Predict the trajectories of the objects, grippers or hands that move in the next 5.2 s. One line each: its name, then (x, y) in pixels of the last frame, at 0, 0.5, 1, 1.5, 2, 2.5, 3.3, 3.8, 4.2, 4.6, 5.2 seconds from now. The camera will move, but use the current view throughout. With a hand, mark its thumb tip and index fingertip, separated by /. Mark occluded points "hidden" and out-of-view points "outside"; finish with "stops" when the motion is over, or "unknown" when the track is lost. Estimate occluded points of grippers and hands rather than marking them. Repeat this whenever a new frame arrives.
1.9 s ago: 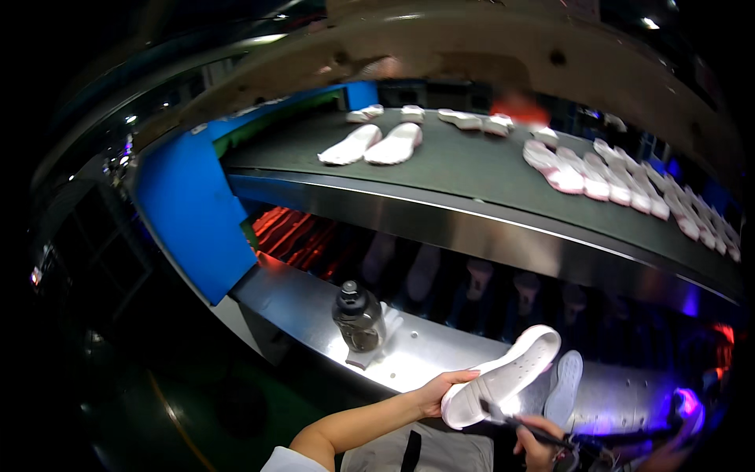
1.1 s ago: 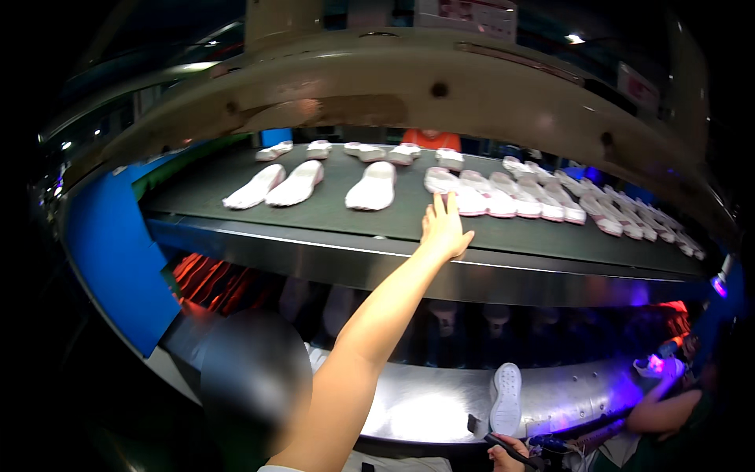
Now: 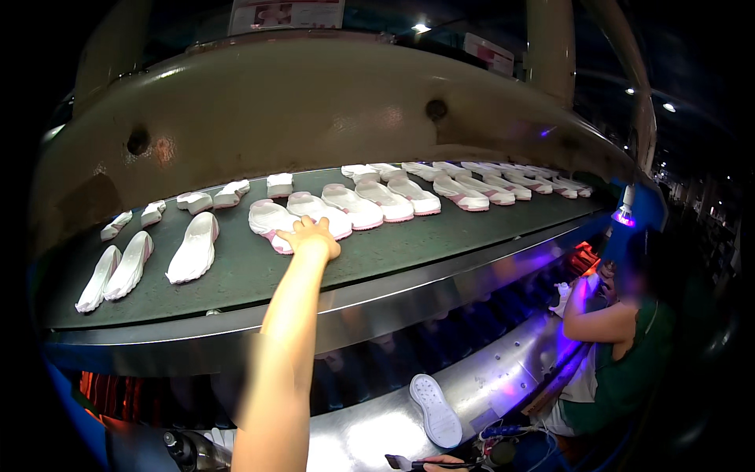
black-handled glue brush: (422, 465) (427, 464) (426, 462) (424, 462) (451, 447) (467, 437) (377, 436) outside outside outside outside
white and pink shoe sole: (274, 223) (272, 220) (274, 216) (311, 213) (316, 259) (335, 441) outside (326, 468) outside (331, 471) (299, 450)
left hand: (335, 247)/(320, 224) (314, 237)/(296, 218) (310, 228)/(293, 224) (332, 226)/(323, 226) (329, 261)/(317, 260) (281, 442)/(345, 430) (323, 468)/(365, 453) (289, 462)/(328, 445) (302, 468)/(342, 448) (277, 466)/(333, 441) (246, 460)/(302, 420)
right hand: outside outside outside outside (443, 460)/(441, 453) (464, 441)/(463, 431) (367, 438)/(366, 431) outside outside outside outside

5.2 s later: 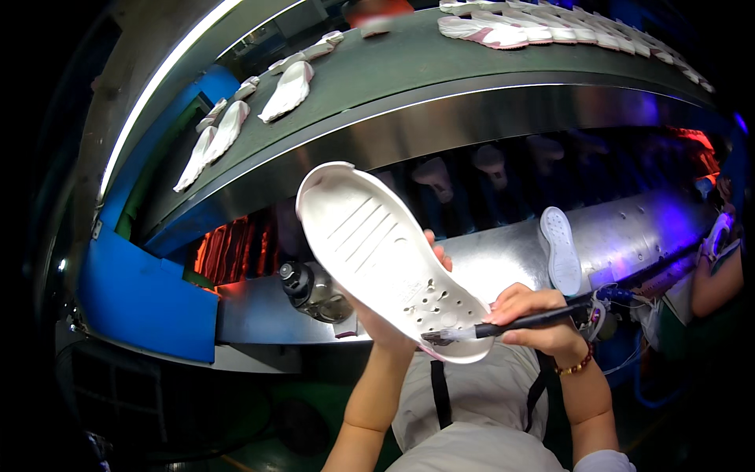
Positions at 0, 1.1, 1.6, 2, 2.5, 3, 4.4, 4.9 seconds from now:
black-handled glue brush: (501, 327) (538, 345) (548, 348) (556, 341) (553, 335) (524, 308) (547, 326) (544, 333)
white and pink shoe sole: (389, 262) (484, 252) (498, 309) (485, 310) (477, 305) (478, 301) (455, 253) (483, 220)
left hand: (333, 285)/(404, 235) (438, 287)/(469, 277) (470, 319)/(489, 305) (450, 306)/(471, 303) (420, 294)/(455, 297) (427, 277)/(474, 258) (379, 271)/(442, 234) (427, 285)/(479, 246)
right hand: (499, 340)/(494, 322) (516, 357)/(505, 347) (533, 364)/(520, 360) (542, 350)/(533, 343) (546, 347)/(541, 336) (512, 315)/(512, 303) (554, 335)/(550, 319) (533, 355)/(532, 337)

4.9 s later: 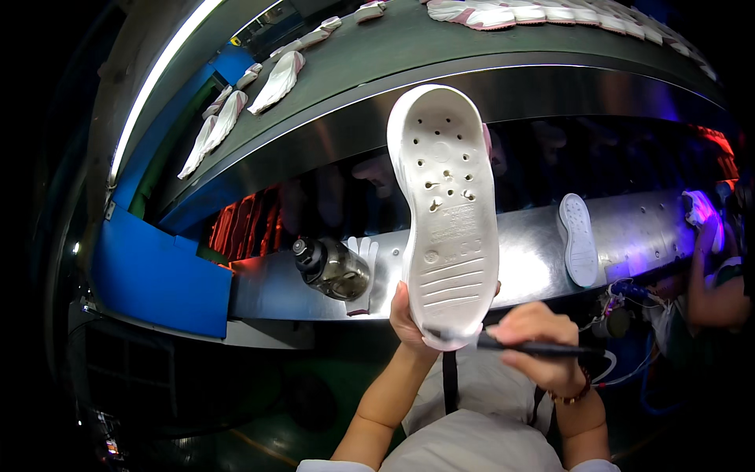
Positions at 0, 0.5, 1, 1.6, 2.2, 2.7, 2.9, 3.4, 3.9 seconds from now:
black-handled glue brush: (510, 345) (533, 347) (539, 349) (566, 330) (581, 310) (551, 288) (553, 271) (556, 307) (588, 285)
white and pink shoe sole: (448, 216) (514, 262) (509, 307) (485, 315) (477, 310) (492, 288) (489, 281) (473, 203) (330, 69)
left hand: (390, 278)/(453, 240) (457, 286)/(486, 281) (483, 297)/(493, 317) (451, 304)/(463, 323) (441, 315)/(455, 319) (454, 288)/(485, 295) (455, 284)/(490, 289) (428, 212)/(467, 201) (446, 30)/(429, 33)
right hand: (496, 365)/(494, 347) (515, 361)/(505, 350) (532, 363)/(521, 356) (556, 346)/(547, 338) (570, 324)/(562, 315) (545, 297)/(537, 285) (551, 273)/(548, 261) (558, 311)/(549, 300) (594, 285)/(585, 275)

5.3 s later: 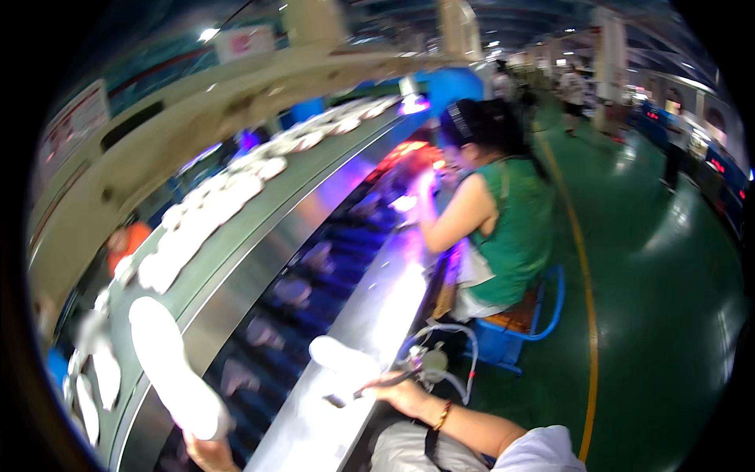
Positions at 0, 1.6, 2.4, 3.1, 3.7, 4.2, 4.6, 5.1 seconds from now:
black-handled glue brush: (372, 387) outside (340, 469) outside (365, 466) (364, 453) (379, 449) (375, 447)
white and pink shoe sole: (177, 368) outside outside (249, 469) (314, 435) (338, 462) (336, 467) outside
left hand: (178, 441)/(179, 409) outside/(291, 461) outside/(241, 470) outside/(267, 456) (300, 466)/(312, 445) outside/(334, 454) outside/(332, 465) outside/(295, 455)
right hand: (367, 393)/(361, 389) outside outside outside outside (374, 463)/(365, 467) (388, 453)/(376, 457) (377, 452)/(361, 451)

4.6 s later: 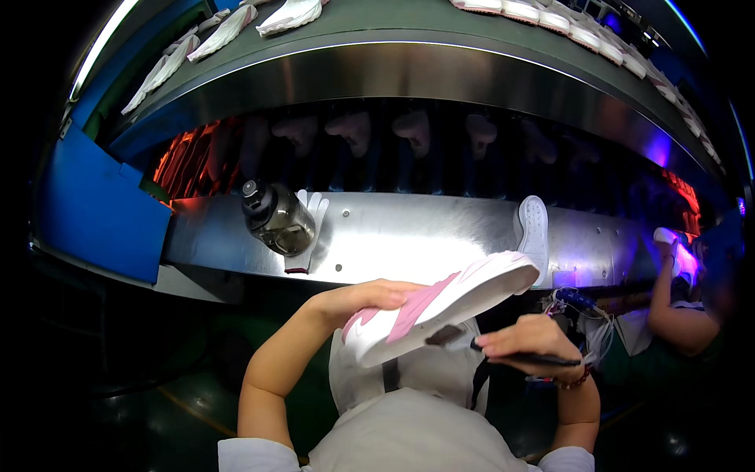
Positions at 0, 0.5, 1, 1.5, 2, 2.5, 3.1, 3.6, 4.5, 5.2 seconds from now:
black-handled glue brush: (501, 350) (511, 348) (445, 351) (476, 360) (484, 348) (472, 345) (491, 348) (512, 365) (526, 346) (504, 305)
white and pink shoe sole: (439, 307) (394, 277) (408, 268) (402, 257) (392, 239) (445, 211) (487, 275) (466, 312) (435, 298) (439, 186)
left hand: (405, 299)/(434, 297) (358, 232)/(417, 246) (359, 232)/(419, 217) (341, 233)/(409, 209) (323, 223)/(394, 198) (376, 268)/(435, 249) (457, 271)/(475, 286) (462, 287)/(469, 312) (406, 295)/(418, 306) (385, 201)/(422, 197)
right hand: (497, 361)/(489, 353) (500, 351)/(499, 336) (441, 343)/(439, 335) (463, 358)/(463, 346) (477, 353)/(476, 338) (470, 357)/(472, 339) (482, 363)/(478, 352) (506, 372)/(492, 369) (512, 359)/(507, 343) (495, 321)/(495, 317)

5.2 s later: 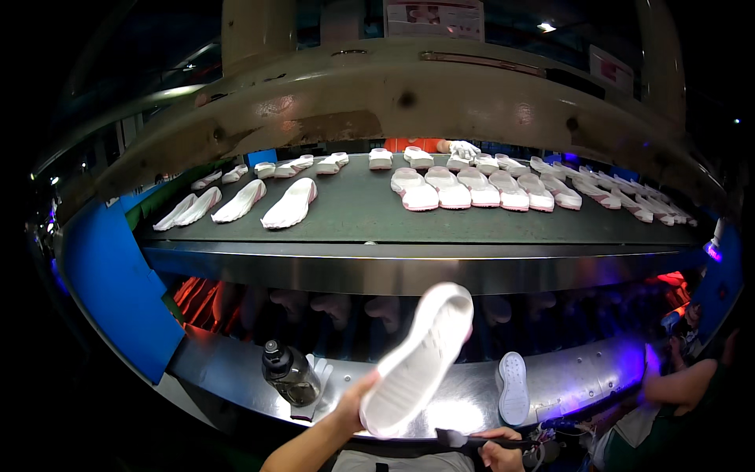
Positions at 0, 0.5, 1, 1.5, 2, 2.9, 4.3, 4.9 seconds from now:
black-handled glue brush: (481, 441) (465, 449) (469, 450) (473, 450) (476, 450) (487, 452) hidden (502, 441)
white and pink shoe sole: (418, 360) (360, 202) stops
white and pink shoe sole: (414, 189) (414, 189) (408, 193) (425, 238) (426, 239) (432, 237) (414, 200) (414, 200)
white and pink shoe sole: (447, 188) (447, 188) (445, 193) (478, 237) (483, 242) (488, 241) (456, 192) (491, 207)
left hand: (379, 371)/(407, 367) (428, 204)/(420, 198) (456, 221)/(439, 199) (474, 283)/(466, 259) (466, 315)/(462, 300) (470, 313)/(469, 298) (452, 220)/(464, 204) (471, 220)/(464, 197)
right hand: (475, 454)/(474, 452) (470, 465)/(471, 460) (474, 455)/(472, 451) (472, 464)/(473, 460) (479, 464)/(480, 460) (487, 463)/(487, 459) (488, 456)/(489, 454) (496, 453)/(496, 451)

